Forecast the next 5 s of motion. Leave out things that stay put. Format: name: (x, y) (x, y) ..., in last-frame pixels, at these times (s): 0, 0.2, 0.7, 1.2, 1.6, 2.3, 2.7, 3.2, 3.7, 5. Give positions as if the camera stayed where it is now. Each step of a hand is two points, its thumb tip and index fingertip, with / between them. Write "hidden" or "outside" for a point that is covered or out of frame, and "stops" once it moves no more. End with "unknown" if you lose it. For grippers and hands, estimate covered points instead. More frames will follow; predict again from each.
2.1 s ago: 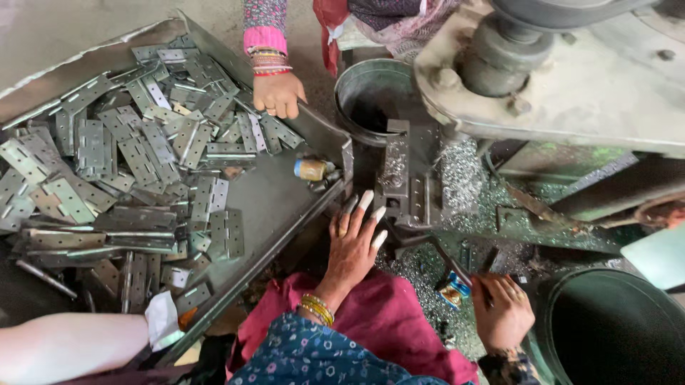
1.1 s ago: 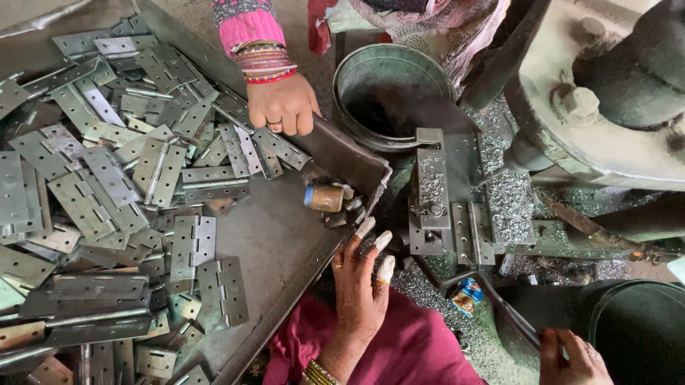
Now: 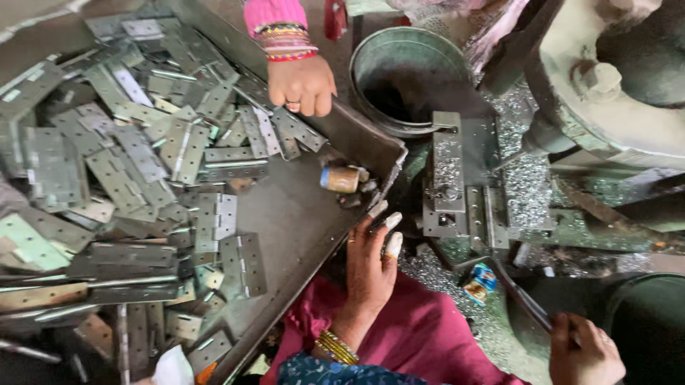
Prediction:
bent metal lever handle: (521, 298) (514, 293) (511, 288) (512, 287) (525, 284) (500, 274) (495, 273) (486, 267) (480, 280) (480, 273)
steel butt hinge: (487, 217) (487, 217) (487, 217) (487, 217) (487, 217) (485, 205) (479, 187) (476, 182) (473, 163) (474, 137)
left hand: (396, 242)/(395, 218) (390, 240)/(386, 219) (362, 230)/(375, 241) (369, 229)/(382, 252) (376, 215)/(394, 238) (487, 219)/(459, 192) (472, 199)/(454, 174) (472, 200)/(452, 174) (465, 187)/(451, 162) (467, 160)/(453, 145)
right hand: (560, 310)/(567, 318) (553, 315)/(559, 317) (544, 287)/(547, 291) (552, 307)/(557, 307) (550, 307)/(562, 305) (500, 290)/(514, 278) (486, 285)/(501, 278) (477, 282)/(492, 285) (471, 287)/(479, 283) (474, 281)/(483, 283)

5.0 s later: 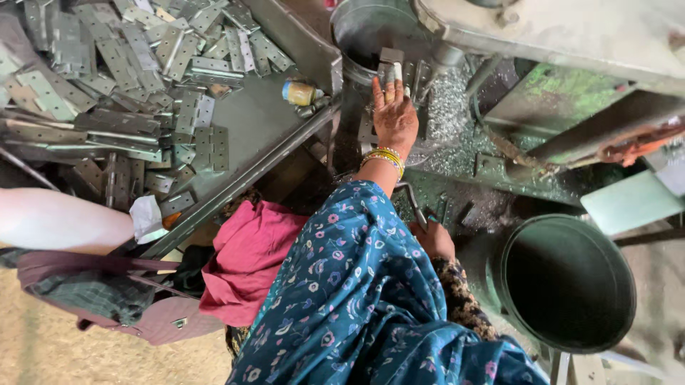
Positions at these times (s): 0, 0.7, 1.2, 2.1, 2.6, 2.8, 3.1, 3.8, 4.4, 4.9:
bent metal lever handle: (415, 207) (425, 191) (426, 191) (433, 207) (433, 207) (423, 192) (421, 195) (416, 194) (414, 208) (416, 205)
steel butt hinge: (195, 113) (195, 113) (197, 103) (243, 147) (251, 124) (381, 121) (404, 130) (406, 118) (408, 109) (410, 93)
dark steel butt hinge: (211, 149) (261, 123) (273, 124) stops
left hand: (410, 103)/(402, 91) (265, 122)/(251, 111) (239, 119)/(218, 100) (265, 140)/(252, 133) (247, 124)/(248, 111) (363, 130)/(374, 119) (404, 162)/(400, 138) (404, 137)/(397, 117) (406, 123)/(400, 105) (404, 115)/(399, 98)
right hand: (414, 221)/(422, 226) (450, 185)/(457, 189) (446, 187)/(455, 195) (394, 331)/(387, 326) (403, 271)/(410, 217) (420, 209)/(434, 179) (423, 215)/(434, 196) (421, 210)/(431, 226) (411, 221)/(422, 231) (412, 220)/(422, 227)

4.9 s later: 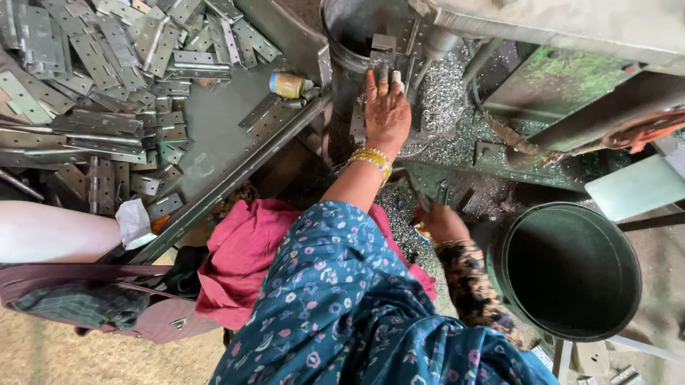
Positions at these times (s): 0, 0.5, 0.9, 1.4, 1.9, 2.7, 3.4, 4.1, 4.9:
bent metal lever handle: (418, 194) (420, 185) (426, 185) (427, 185) (414, 197) (415, 196) (417, 189) (423, 177) (419, 170)
steel butt hinge: (408, 77) (407, 74) (409, 78) (403, 101) (407, 85) (406, 78) (409, 65) stops
left hand: (403, 100)/(397, 81) (410, 98)/(400, 77) (417, 109)/(413, 97) (401, 139)/(394, 127) (407, 123)/(396, 102) (403, 110)/(399, 95) (403, 88)/(396, 78) (282, 115)/(253, 92) (277, 112)/(253, 94)
right hand: (414, 209)/(425, 216) (431, 188)/(446, 184) (444, 164)/(449, 167) (443, 167)/(447, 175) (412, 211)/(421, 216) (409, 208)/(424, 214) (418, 208)/(430, 211) (442, 164)/(449, 164) (438, 171)/(444, 174)

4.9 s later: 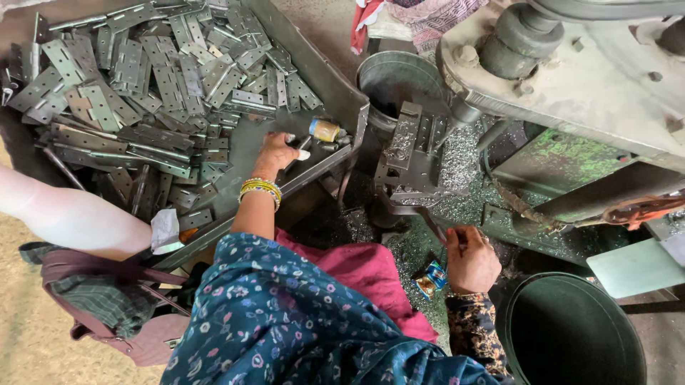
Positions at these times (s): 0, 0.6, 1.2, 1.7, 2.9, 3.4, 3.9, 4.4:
bent metal lever handle: (433, 226) (432, 226) (430, 226) (429, 227) (431, 232) (431, 233) (432, 242) (425, 250)
dark steel butt hinge: (299, 151) (274, 165) (266, 169) (344, 164) (422, 174) (422, 172) (423, 165) (425, 149)
left hand: (307, 155)/(288, 137) (279, 177)/(262, 156) (265, 178)/(250, 173) (324, 162)/(330, 150) (421, 195)/(412, 173) (421, 195)/(413, 173) (423, 184)/(415, 162) (422, 180)/(416, 158)
right hand: (451, 229)/(457, 233) (446, 231)/(449, 234) (442, 233)/(448, 237) (443, 233)/(449, 238) (432, 242)/(443, 232) (430, 244)/(443, 234) (425, 255)/(435, 250) (418, 264)/(431, 266)

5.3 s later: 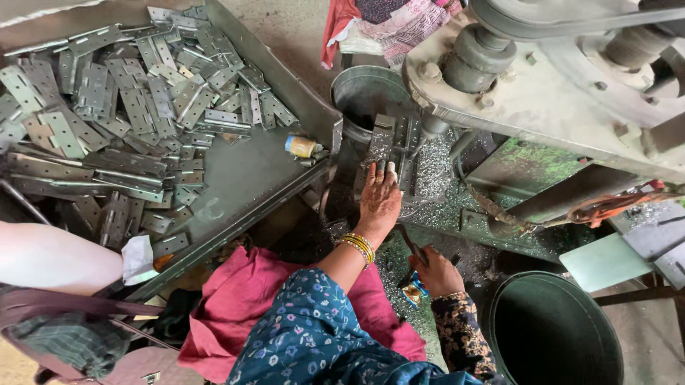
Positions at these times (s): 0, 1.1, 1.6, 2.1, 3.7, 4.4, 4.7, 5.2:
bent metal lever handle: (413, 247) (431, 228) (431, 228) (431, 228) (431, 228) (417, 223) (414, 227) (403, 264)
right hand: (412, 258)/(420, 259) (486, 238)/(498, 210) unknown

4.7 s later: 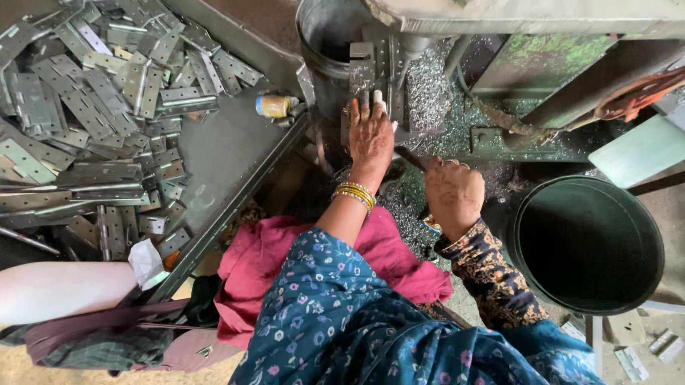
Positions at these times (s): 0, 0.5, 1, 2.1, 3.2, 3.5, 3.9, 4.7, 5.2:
bent metal lever handle: (417, 163) (416, 200) (417, 193) (417, 171) (420, 189) (419, 188) (418, 187) (419, 183) (416, 193)
dark steel butt hinge: (390, 101) (389, 90) (388, 79) (388, 106) (389, 101) (389, 101) (389, 96) (390, 80) (390, 81)
left hand: (394, 124)/(380, 104) (387, 115)/(381, 96) (386, 104)/(379, 85) (395, 137)/(381, 114) (401, 119)/(383, 104) (394, 125)/(381, 105) (390, 123)/(385, 113) (389, 104)/(382, 91) (387, 110)/(380, 93)
right hand: (436, 172)/(439, 170) (427, 218)/(436, 209) (428, 210)/(438, 204) (433, 189)/(437, 170) (430, 201)/(439, 199) (430, 210)/(439, 203) (423, 208)/(433, 202) (422, 206)/(434, 207) (416, 209)/(430, 210)

